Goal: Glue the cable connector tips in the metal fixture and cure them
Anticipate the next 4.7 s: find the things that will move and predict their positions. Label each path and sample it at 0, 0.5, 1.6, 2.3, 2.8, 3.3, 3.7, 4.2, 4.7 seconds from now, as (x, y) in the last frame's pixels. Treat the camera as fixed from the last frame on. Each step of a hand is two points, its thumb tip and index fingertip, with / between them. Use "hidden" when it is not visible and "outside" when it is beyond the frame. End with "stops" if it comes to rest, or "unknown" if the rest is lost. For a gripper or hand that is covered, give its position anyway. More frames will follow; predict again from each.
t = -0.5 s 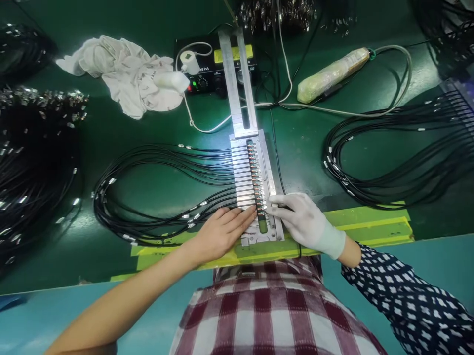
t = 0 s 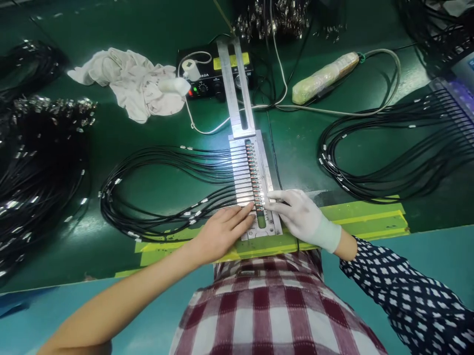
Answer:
black cable with connector tips: hidden (109, 219) (116, 208) (107, 218) (95, 207) (106, 210) (108, 208) (106, 207) hidden
left hand: (240, 229)/(255, 220) (223, 231)/(227, 229) (235, 226)/(248, 217) unknown
right hand: (285, 213)/(267, 208) (284, 215)/(267, 209) (283, 214)/(267, 210) (283, 212)/(267, 208) (283, 206)/(272, 193) (282, 206)/(271, 196) (281, 205)/(271, 197) (281, 203)/(272, 195) (265, 198)/(257, 182)

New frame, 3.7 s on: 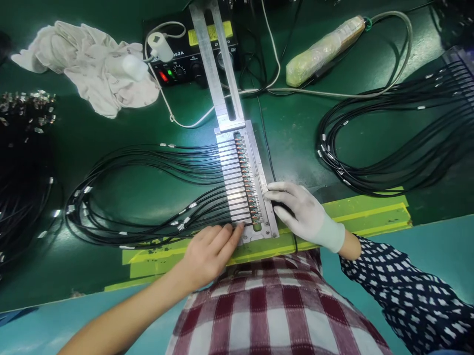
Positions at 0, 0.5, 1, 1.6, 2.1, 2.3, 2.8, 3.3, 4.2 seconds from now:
glue dispenser syringe with white label and green clip: (367, 23) (367, 23) (367, 23) outside hidden outside (323, 147) (364, 126) (452, 100)
plastic-wrapped brown sleeve cover: (324, 52) (324, 52) (324, 52) (316, 59) (369, 43) (280, 180) (258, 228) (270, 219) hidden
left hand: (228, 242)/(246, 225) (224, 240)/(238, 226) (243, 242)/(246, 228) unknown
right hand: (277, 205)/(265, 196) (277, 203)/(266, 195) (259, 197)/(250, 180) (324, 13)/(340, 7) (380, 49)/(363, 7) (359, 214)/(302, 89) (345, 140)/(309, 127) (413, 118)/(347, 115) outside/(439, 81)

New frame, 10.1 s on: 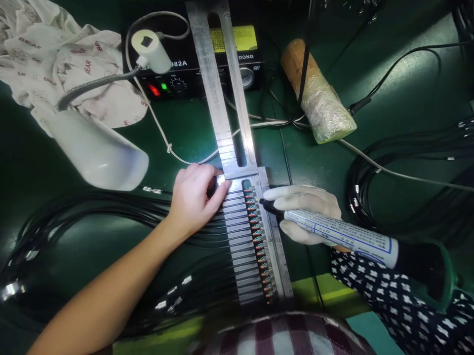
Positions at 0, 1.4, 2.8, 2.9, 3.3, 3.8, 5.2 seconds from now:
glue dispenser syringe with white label and green clip: (343, 235) (340, 229) (344, 247) (345, 247) (342, 243) (362, 265) (347, 255)
right hand: (278, 219)/(274, 208) (277, 215)/(272, 202) (280, 227)/(274, 214) (280, 227)/(274, 215) (279, 226)/(273, 212) (285, 232)/(281, 220) (283, 231)/(277, 223)

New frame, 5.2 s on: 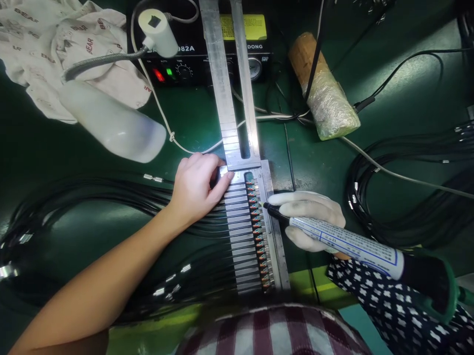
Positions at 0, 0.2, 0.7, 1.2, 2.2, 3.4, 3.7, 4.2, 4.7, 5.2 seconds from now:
glue dispenser syringe with white label and green clip: (347, 245) (347, 242) (358, 260) (349, 254) (349, 252) (354, 267) (352, 265) (354, 266) (372, 275) (355, 272)
right hand: (284, 223)/(280, 213) (283, 222)/(279, 210) (291, 232)/(287, 222) (286, 231)/(282, 220) (284, 228)/(282, 218) (289, 237)/(285, 231) (287, 238)/(284, 229) (289, 237)/(285, 230) (299, 245)/(293, 237) (288, 243)/(285, 235)

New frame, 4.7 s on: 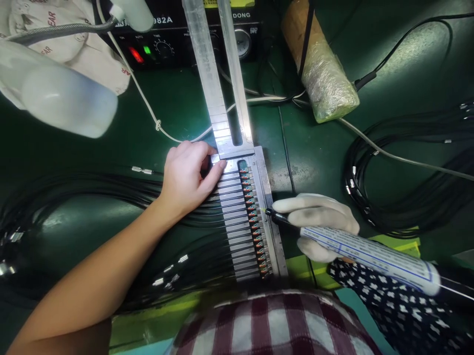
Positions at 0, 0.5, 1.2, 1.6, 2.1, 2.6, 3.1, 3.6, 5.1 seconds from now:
glue dispenser syringe with white label and green clip: (368, 256) (351, 255) (353, 256) (352, 253) (351, 252) (373, 278) (352, 266) (356, 270) (352, 277)
right hand: (294, 230)/(288, 222) (284, 230)/(280, 222) (287, 231)/(282, 224) (286, 229)/(280, 221) (285, 228)/(281, 220) (295, 243)/(290, 238) (286, 237)/(282, 232) (287, 239)/(284, 235) (287, 247)/(283, 240)

